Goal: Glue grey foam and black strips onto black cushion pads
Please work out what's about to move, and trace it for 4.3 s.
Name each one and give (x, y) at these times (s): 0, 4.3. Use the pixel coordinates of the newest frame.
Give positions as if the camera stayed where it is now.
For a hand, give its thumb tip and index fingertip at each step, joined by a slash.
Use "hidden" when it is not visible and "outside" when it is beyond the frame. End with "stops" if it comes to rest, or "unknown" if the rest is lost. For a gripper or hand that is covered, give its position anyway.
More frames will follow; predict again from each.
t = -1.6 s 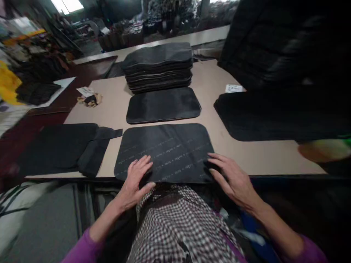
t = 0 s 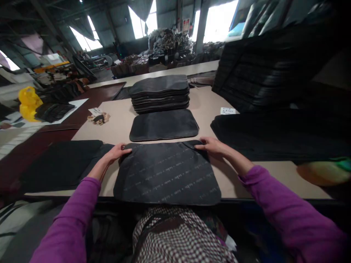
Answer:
black cushion pad: (166, 173) (113, 138)
left hand: (134, 151)/(130, 149) (46, 142)/(43, 136)
right hand: (193, 147)/(198, 146) (198, 167)/(189, 159)

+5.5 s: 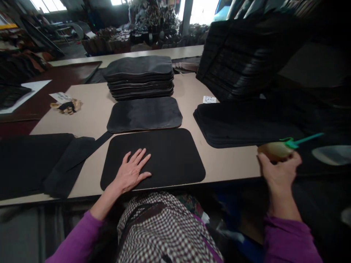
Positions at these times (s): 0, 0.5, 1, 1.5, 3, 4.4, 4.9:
amber glue bottle with green nozzle: hidden (264, 148) (184, 162) (88, 178) (161, 137) (240, 196) (156, 199)
left hand: (150, 172)/(152, 155) (151, 173)/(152, 155) (152, 179)/(150, 157) (152, 180)/(147, 161) (151, 179)/(149, 160) (146, 174)/(148, 159) (107, 161)/(116, 152)

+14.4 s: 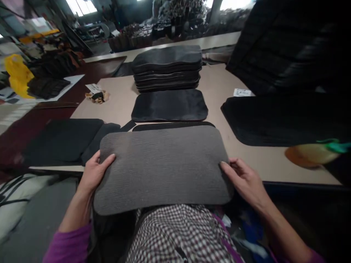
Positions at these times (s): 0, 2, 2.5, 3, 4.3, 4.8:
grey foam sheet: (163, 168) (179, 148) (185, 134) (195, 109) (186, 84) (162, 36)
left hand: (115, 154)/(112, 149) (134, 141)/(132, 144) unknown
right hand: (221, 164)/(221, 165) (222, 141)/(226, 144) unknown

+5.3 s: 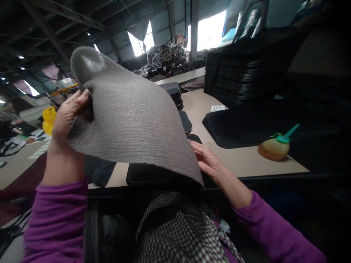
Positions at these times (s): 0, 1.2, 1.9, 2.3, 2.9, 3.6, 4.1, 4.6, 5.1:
grey foam sheet: (134, 121) (172, 162) (168, 158) (167, 158) (168, 157) (168, 159) (169, 159) (168, 160) (166, 160)
left hand: (91, 92)/(95, 88) (132, 168)/(129, 164) (135, 161)/(132, 158) (135, 161)/(133, 157) (135, 160)/(134, 157) (136, 161)/(136, 157) (134, 159)/(130, 150) (134, 161)/(132, 154) (143, 166)/(143, 155)
right hand: (186, 143)/(184, 141) (204, 151)/(206, 145) (198, 149)/(198, 145) (198, 149)/(198, 144) (199, 148)/(199, 144) (197, 150)/(198, 144) (189, 158)/(192, 152) (188, 159)/(190, 153) (185, 159)/(186, 153)

